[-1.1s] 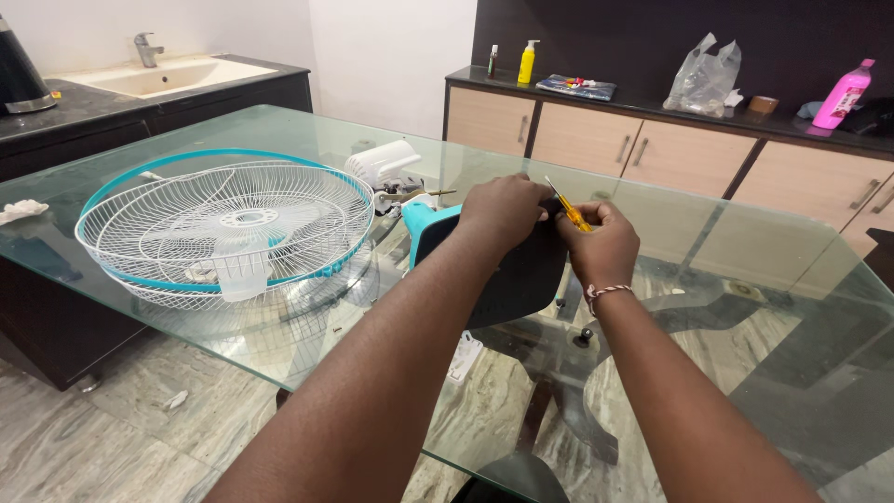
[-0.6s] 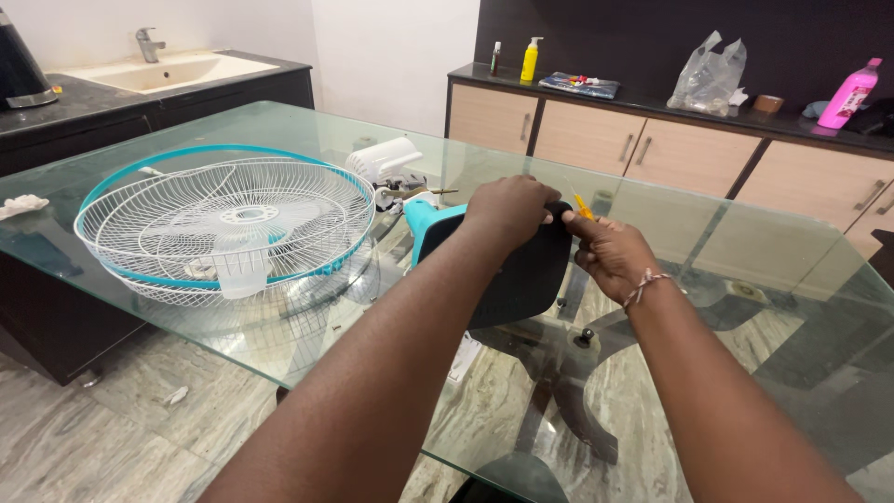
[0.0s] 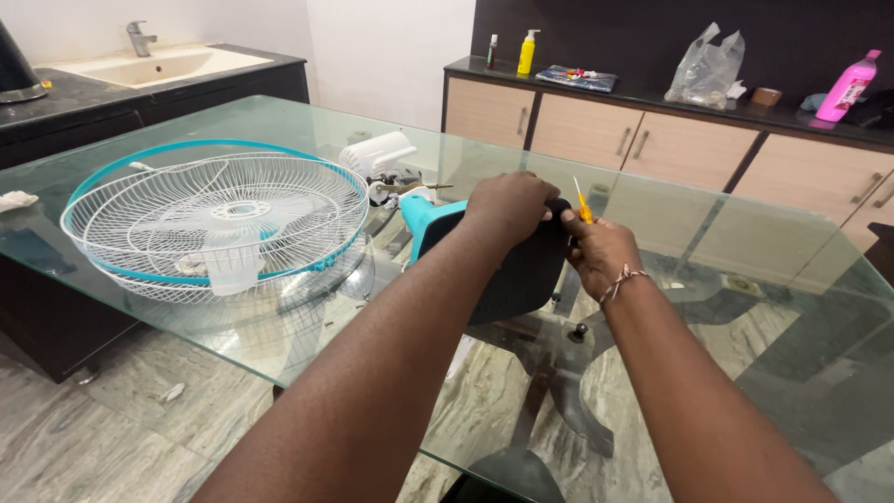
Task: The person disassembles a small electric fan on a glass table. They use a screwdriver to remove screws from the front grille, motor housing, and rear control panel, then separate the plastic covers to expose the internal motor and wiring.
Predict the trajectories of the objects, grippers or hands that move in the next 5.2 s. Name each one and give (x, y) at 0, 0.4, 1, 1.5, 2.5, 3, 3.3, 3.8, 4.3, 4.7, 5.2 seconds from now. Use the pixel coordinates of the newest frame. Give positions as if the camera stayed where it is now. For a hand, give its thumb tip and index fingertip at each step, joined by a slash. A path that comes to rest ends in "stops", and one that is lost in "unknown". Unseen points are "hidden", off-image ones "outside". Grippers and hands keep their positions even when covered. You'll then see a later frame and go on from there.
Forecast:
yellow screwdriver: (584, 208) (583, 205) (578, 203) (578, 204) (592, 295) (617, 270) (603, 264) (599, 244) (616, 245) (682, 239) (858, 265)
teal fan body with motor: (433, 224) (432, 221) (432, 222) (432, 222) (439, 226) (441, 226) (481, 212) (442, 223) (451, 230) stops
black base cover plate: (514, 272) (516, 272) (515, 271) (518, 270) (521, 270) (522, 270) (512, 264) (515, 260) (545, 266) (575, 257) (719, 236)
small black rubber foot: (559, 207) (561, 209) (560, 208) (560, 203) (582, 309) stops
left hand: (546, 216)/(553, 197) (547, 217)/(554, 197) (547, 215)/(551, 199) (547, 212)/(553, 192) (550, 213)/(554, 195) (550, 216)/(546, 198) (496, 196)/(493, 175) (450, 260)/(441, 243) (486, 264)/(477, 255) (485, 289)/(481, 288) (544, 350)/(544, 332)
right hand: (564, 212)/(568, 215) (567, 221)/(573, 216) (564, 217)/(577, 216) (563, 215)/(567, 221) (579, 312)/(593, 298) (604, 280)/(610, 292) (589, 268)/(595, 265) (582, 247)/(586, 235) (595, 252)/(593, 238) (659, 244)/(654, 239) (812, 256)/(816, 251)

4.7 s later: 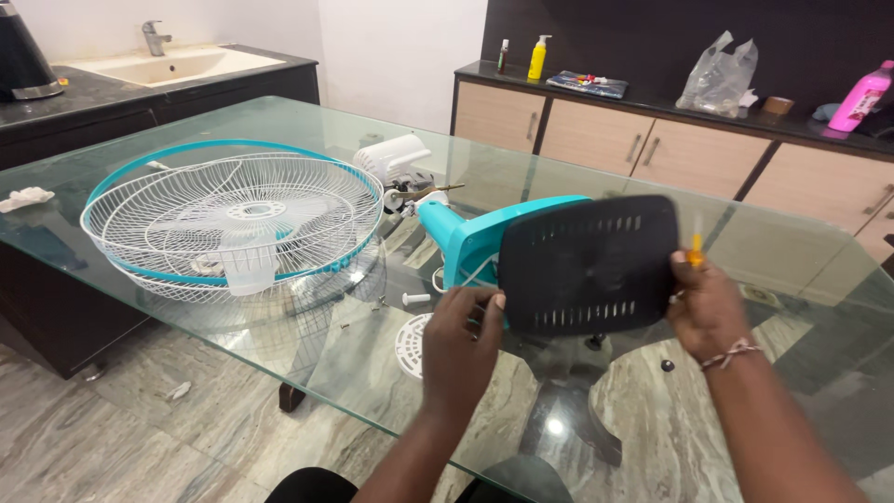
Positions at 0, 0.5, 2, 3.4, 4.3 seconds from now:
yellow screwdriver: (696, 251) (874, 280) (701, 315) (628, 263) (621, 210)
teal fan body with motor: (471, 243) (471, 243) (471, 243) (517, 252) (527, 228)
black base cover plate: (588, 267) (733, 249) (667, 298) stops
left hand: (502, 298)/(498, 297) (559, 360)/(558, 342) (540, 354)/(544, 342) (552, 215)/(528, 198) (484, 230)/(476, 213)
right hand: (672, 255)/(667, 250) (827, 271)/(831, 265) (691, 322)/(702, 319) (610, 265)/(614, 251) (599, 206)/(598, 198)

